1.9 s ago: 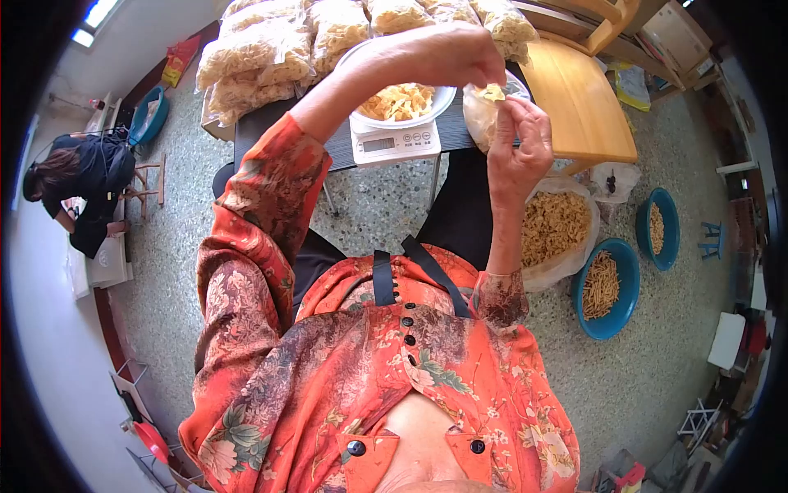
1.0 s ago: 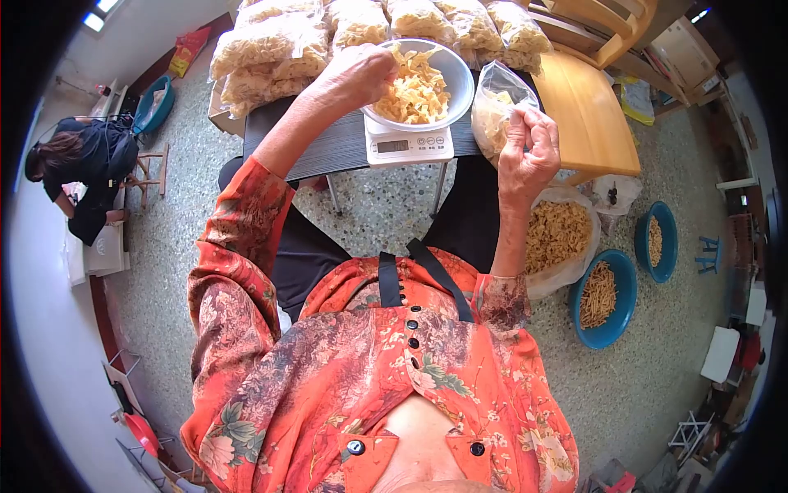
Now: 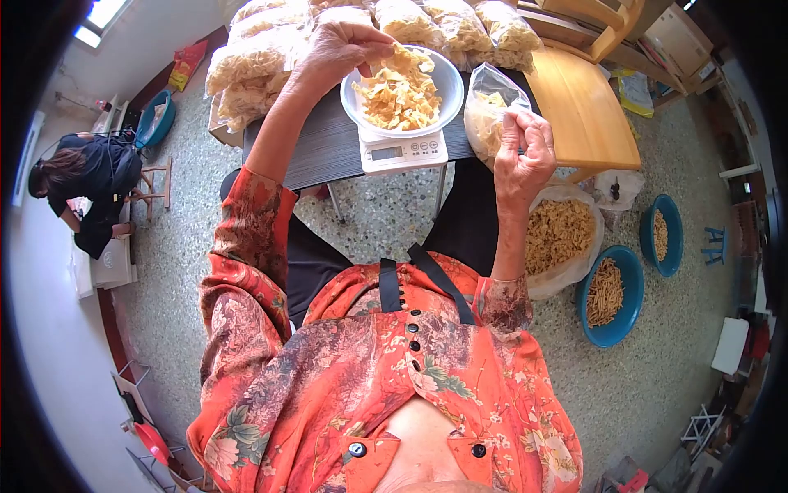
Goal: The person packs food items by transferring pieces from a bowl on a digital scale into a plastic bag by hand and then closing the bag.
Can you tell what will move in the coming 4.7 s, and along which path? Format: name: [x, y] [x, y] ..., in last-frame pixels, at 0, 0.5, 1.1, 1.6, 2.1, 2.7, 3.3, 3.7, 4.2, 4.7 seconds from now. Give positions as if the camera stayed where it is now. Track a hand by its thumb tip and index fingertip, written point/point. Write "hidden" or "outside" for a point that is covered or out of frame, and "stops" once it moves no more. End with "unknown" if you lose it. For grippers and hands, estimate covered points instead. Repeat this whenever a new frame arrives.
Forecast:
clear plastic bag of dried food: [491, 112] [490, 111] [485, 109] [494, 122] [499, 131] [508, 130] [506, 124] [499, 132] [498, 120] [496, 119]
pinch of dried yellow food pieces: [403, 60] [402, 59] [432, 41] [486, 95] [515, 110] hidden hidden hidden hidden hidden
left hand: [393, 50]/[392, 45] [392, 49]/[390, 47] [421, 22]/[430, 21] [481, 80]/[484, 74] [502, 99]/[506, 94] [490, 110]/[512, 102] [494, 120]/[511, 106] [489, 127]/[492, 120] [442, 62]/[451, 54] [397, 94]/[416, 87]

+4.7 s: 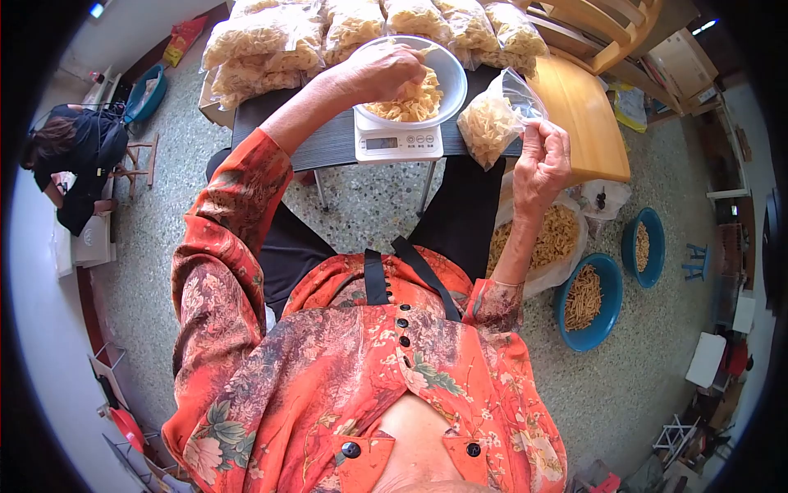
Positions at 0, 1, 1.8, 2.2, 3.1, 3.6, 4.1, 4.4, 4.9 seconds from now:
pinch of dried yellow food pieces: [412, 90] [526, 80] hidden hidden hidden hidden hidden hidden hidden
pinch of dried yellow food pieces: hidden hidden hidden hidden [413, 78] [421, 48] [498, 106] [508, 111] hidden
left hand: [399, 85]/[419, 80] [522, 91]/[522, 82] [501, 151]/[495, 122] [419, 71]/[422, 66] [406, 74]/[407, 66] [413, 40]/[411, 42] [508, 86]/[510, 76] [475, 137]/[505, 112] [464, 77]/[477, 67]
right hand: [529, 125]/[530, 126] [513, 126]/[515, 122] [518, 128]/[520, 124] [520, 126]/[523, 127] [516, 125]/[517, 125] [511, 126]/[513, 124] [510, 128]/[513, 122] [516, 131]/[518, 126] [523, 133]/[525, 130]

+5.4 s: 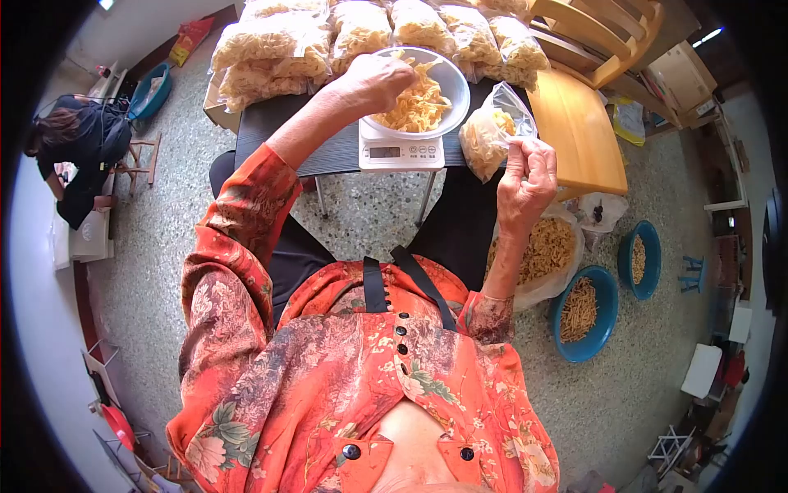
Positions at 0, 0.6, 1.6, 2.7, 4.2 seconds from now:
pinch of dried yellow food pieces: [412, 81] [414, 68] [450, 34] hidden hidden
left hand: [388, 92]/[407, 85] [403, 71]/[400, 65] [431, 39]/[445, 38] [497, 151]/[514, 136] [407, 72]/[407, 70]

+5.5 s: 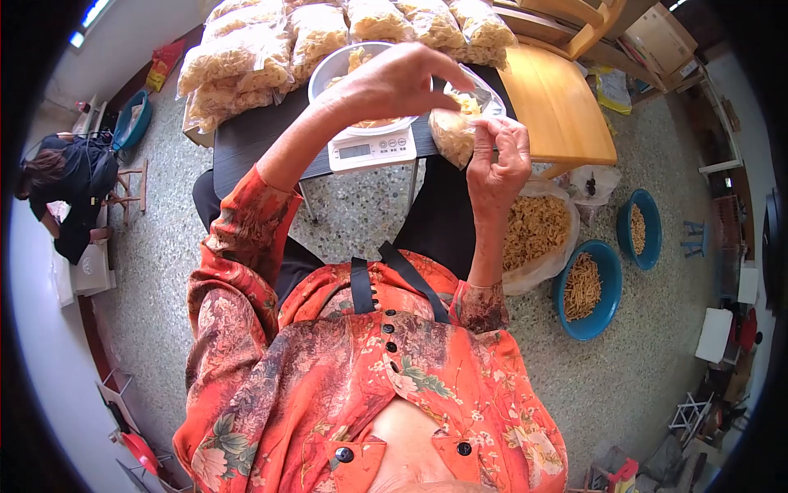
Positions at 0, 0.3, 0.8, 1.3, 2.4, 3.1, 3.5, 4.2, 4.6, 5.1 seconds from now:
pinch of dried yellow food pieces: hidden hidden hidden [379, 80] [470, 104] hidden hidden hidden hidden hidden
pinch of dried yellow food pieces: hidden hidden hidden hidden hidden hidden [392, 106] [378, 67] [454, 76] [480, 109]
left hand: [454, 106]/[468, 86] [450, 149]/[468, 120] [374, 92]/[380, 74] [368, 81]/[370, 76] [461, 100]/[464, 83] [395, 89]/[402, 76] [382, 114]/[391, 101] [365, 62]/[368, 64] [439, 77]/[437, 74] [453, 106]/[476, 100]

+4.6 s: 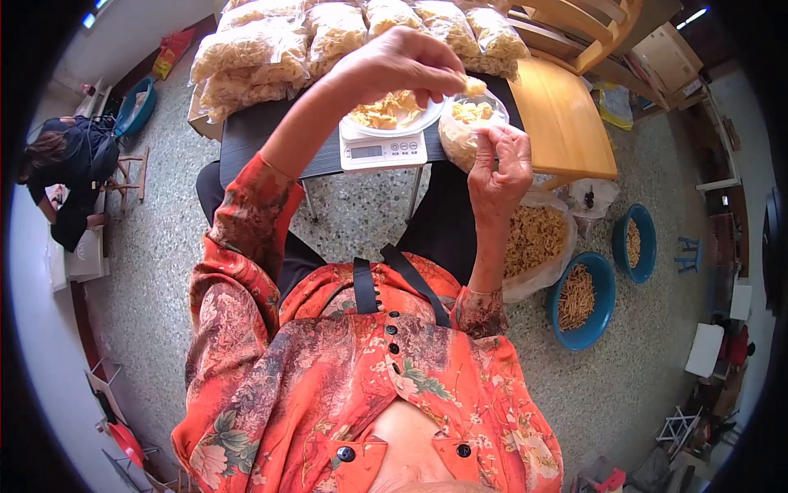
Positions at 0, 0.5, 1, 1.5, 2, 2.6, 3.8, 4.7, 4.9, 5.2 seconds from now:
clear plastic bag of dried food: [469, 128] [480, 131] [466, 134] [459, 129] [452, 129] [455, 119] hidden [466, 124] stops
pinch of dried yellow food pieces: [473, 86] [494, 119] hidden hidden hidden hidden hidden hidden hidden hidden
pinch of dried yellow food pieces: hidden hidden hidden hidden hidden hidden hidden hidden [392, 98] [389, 80]
left hand: [458, 85]/[456, 83] [469, 114]/[491, 110] [508, 153]/[528, 168] [486, 370]/[479, 379] [404, 462]/[406, 448] outside/[261, 440] [298, 395]/[297, 339] [385, 102]/[396, 91] [385, 98]/[387, 95] [385, 76]/[387, 70]
right hand: [481, 133]/[486, 129] [497, 136]/[499, 132] [504, 139]/[507, 137] [484, 135]/[486, 132] [473, 134]/[473, 131] [472, 135]/[472, 132] [477, 134]/[478, 131] stops

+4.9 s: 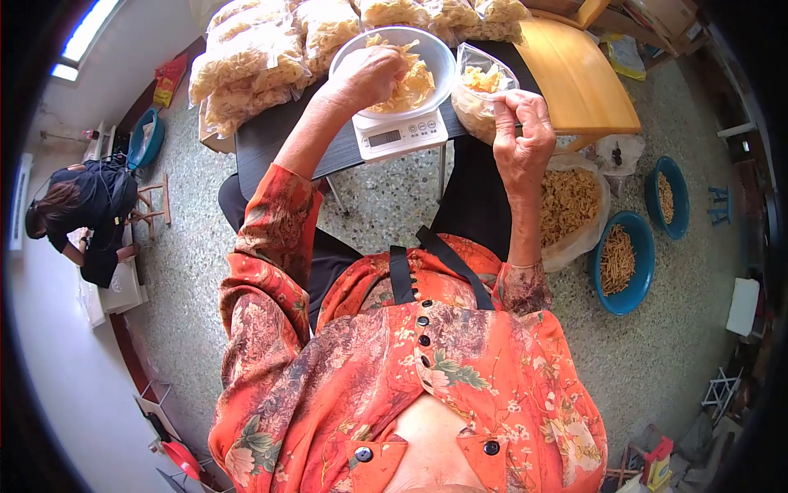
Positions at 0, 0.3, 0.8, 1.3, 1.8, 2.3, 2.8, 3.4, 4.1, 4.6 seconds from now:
pinch of dried yellow food pieces: [400, 79] [393, 62] [467, 55] hidden hidden hidden hidden hidden hidden hidden
pinch of dried yellow food pieces: hidden hidden hidden hidden hidden [412, 77] [389, 33] [485, 66] hidden hidden
left hand: [393, 81]/[395, 77] [388, 58]/[388, 52] [458, 55]/[459, 47] [463, 112]/[503, 87] [408, 64]/[408, 51] [406, 77]/[410, 67] [389, 34]/[390, 33] [478, 58]/[480, 43] [421, 52]/[423, 46] [377, 88]/[384, 68]
right hand: [496, 101]/[500, 99] [495, 102]/[499, 98] [487, 103]/[489, 97] [504, 102]/[506, 96] [510, 101]/[515, 98] [504, 101]/[508, 96] [495, 96]/[500, 94] [498, 97]/[500, 93] [519, 100]/[521, 97] [512, 100]/[515, 98]

